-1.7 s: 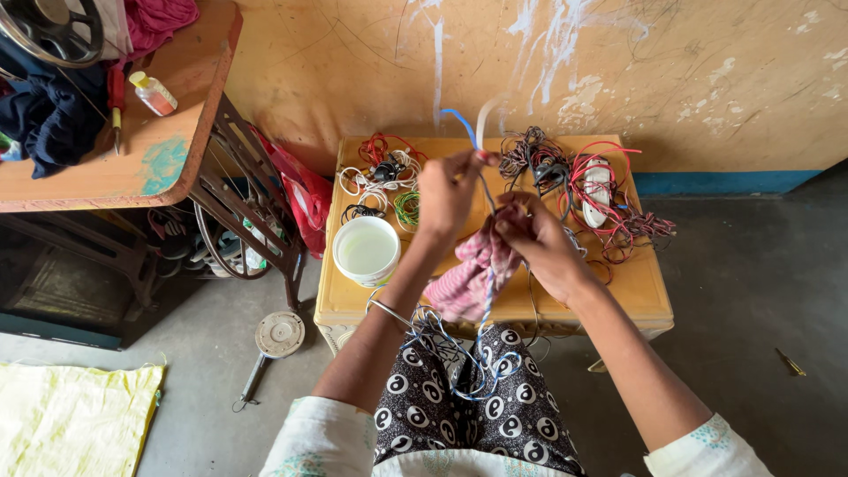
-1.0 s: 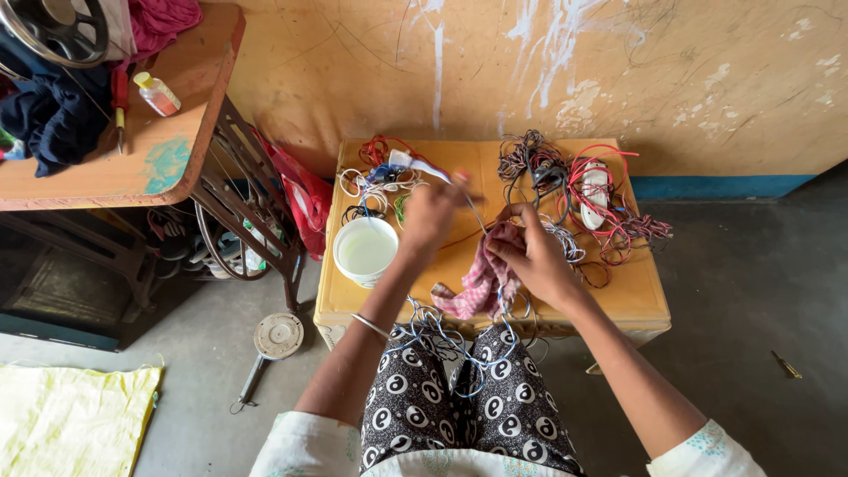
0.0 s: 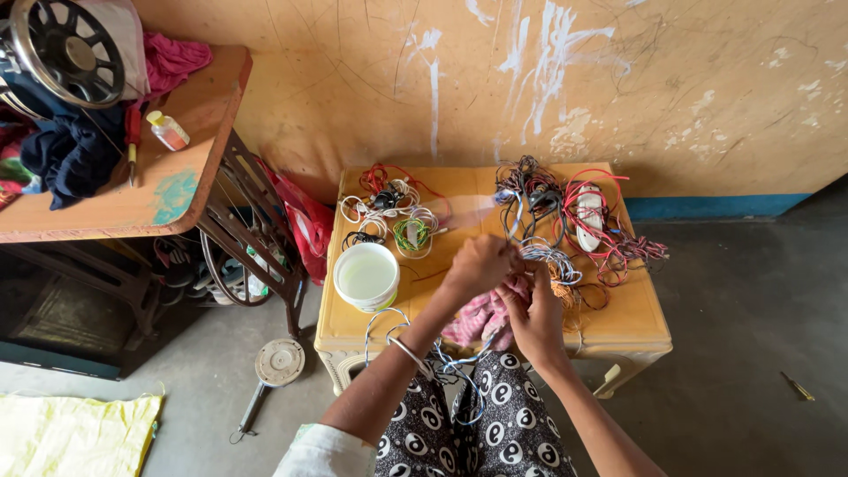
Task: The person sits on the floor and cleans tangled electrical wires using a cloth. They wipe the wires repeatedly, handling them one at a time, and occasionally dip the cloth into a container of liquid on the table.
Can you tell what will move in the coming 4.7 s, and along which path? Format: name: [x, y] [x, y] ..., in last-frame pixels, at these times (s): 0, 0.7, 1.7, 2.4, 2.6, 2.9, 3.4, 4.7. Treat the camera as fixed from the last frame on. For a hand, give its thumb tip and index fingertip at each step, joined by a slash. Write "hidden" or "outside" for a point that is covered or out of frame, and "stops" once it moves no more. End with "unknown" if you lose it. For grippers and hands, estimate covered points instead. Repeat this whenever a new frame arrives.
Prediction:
pink checkered cloth: [485, 315] [488, 299] [488, 314] [486, 306] [489, 306] [489, 300] [488, 294] [481, 297]
blue and white twisted wire: [488, 339] [480, 304] [472, 326] [459, 319] [467, 306] [479, 308] [496, 311] [495, 245]
left hand: [514, 242]/[518, 252] [497, 199]/[505, 214] [505, 243]/[498, 248] [506, 217]/[496, 239] [516, 236]/[503, 259] [487, 206]/[489, 228] [506, 199]/[510, 220] [490, 191]/[502, 202]
right hand: [499, 285]/[514, 271] [501, 269]/[514, 254] [500, 276]/[513, 266] [495, 277]/[510, 269] [502, 264]/[515, 254] [502, 265]/[517, 255] [501, 258]/[515, 246] [491, 266]/[507, 256]

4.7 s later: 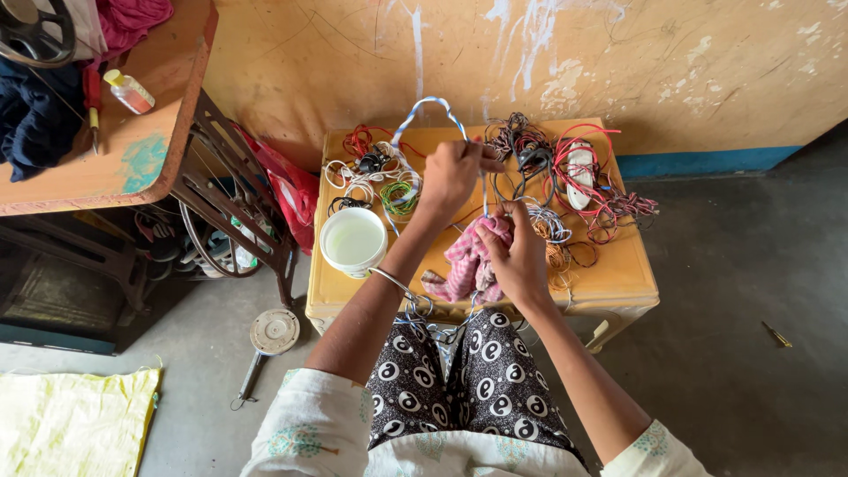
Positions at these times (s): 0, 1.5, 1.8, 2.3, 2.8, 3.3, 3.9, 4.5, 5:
blue and white twisted wire: [485, 205] [478, 275] [480, 275] [481, 272] [476, 279] [472, 274] [492, 212] [476, 274] [469, 289]
left hand: [479, 148]/[492, 160] [505, 187]/[490, 201] [483, 156]/[487, 168] [476, 140]/[483, 143] [500, 179]/[496, 181] [505, 188]/[493, 211] [496, 167]/[499, 187] [502, 189]/[498, 185] [508, 184]/[492, 208]

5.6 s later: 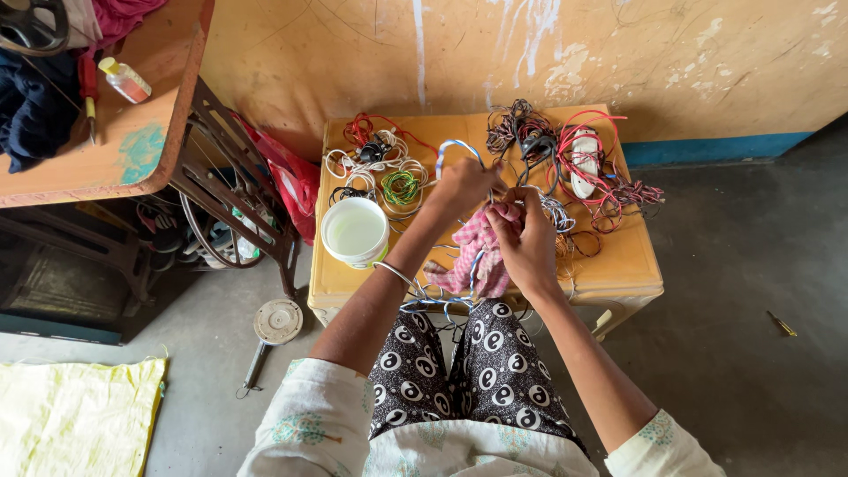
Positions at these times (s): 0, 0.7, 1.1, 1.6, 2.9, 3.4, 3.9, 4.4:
pink checkered cloth: [480, 253] [510, 237] [515, 236] [532, 237] [519, 229] [532, 233] [531, 251] [531, 251]
blue and white twisted wire: [474, 265] [484, 268] [481, 269] [479, 271] [472, 239] [456, 235] [448, 246] [451, 239]
left hand: [503, 166]/[496, 188] [482, 141]/[489, 155] [476, 120]/[489, 139] [544, 142]/[545, 147] [525, 67]/[540, 86] outside/[426, 5] [491, 122]/[485, 145] [506, 78]/[494, 117]
right hand: [491, 212]/[503, 204] [517, 192]/[529, 177] [530, 197]/[543, 184] [541, 183]/[562, 171] [524, 180]/[541, 176] [568, 191]/[575, 195] [593, 168]/[607, 152] [533, 165]/[537, 120]

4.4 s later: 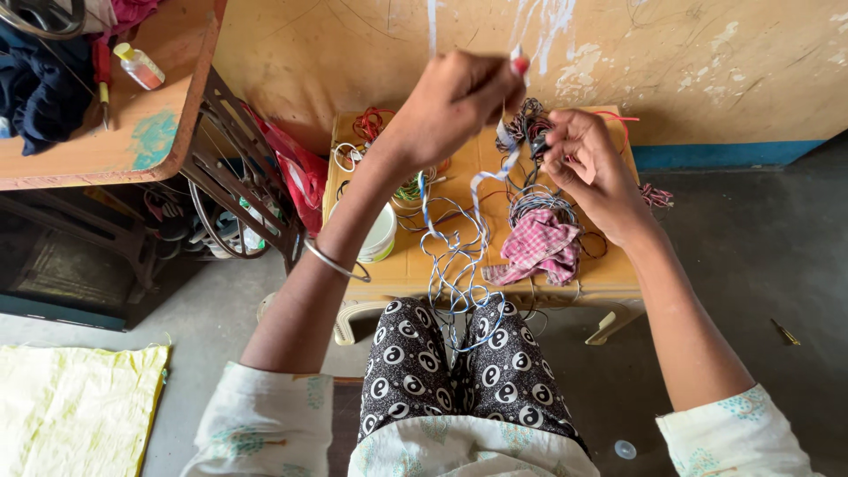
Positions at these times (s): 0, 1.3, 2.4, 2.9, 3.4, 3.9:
blue and white twisted wire: [458, 236] [494, 228] [448, 204] [438, 146] [407, 122] [477, 136]
left hand: [518, 76]/[504, 115] [539, 169]/[510, 128] [448, 88]/[458, 116] [516, 149]/[516, 153] [361, 34]/[388, 48] [537, 169]/[528, 178]
right hand: [542, 164]/[548, 119] [556, 141]/[556, 125] [556, 176]/[555, 187] [534, 167]/[537, 157] [570, 172]/[569, 171] [543, 144]/[566, 126]

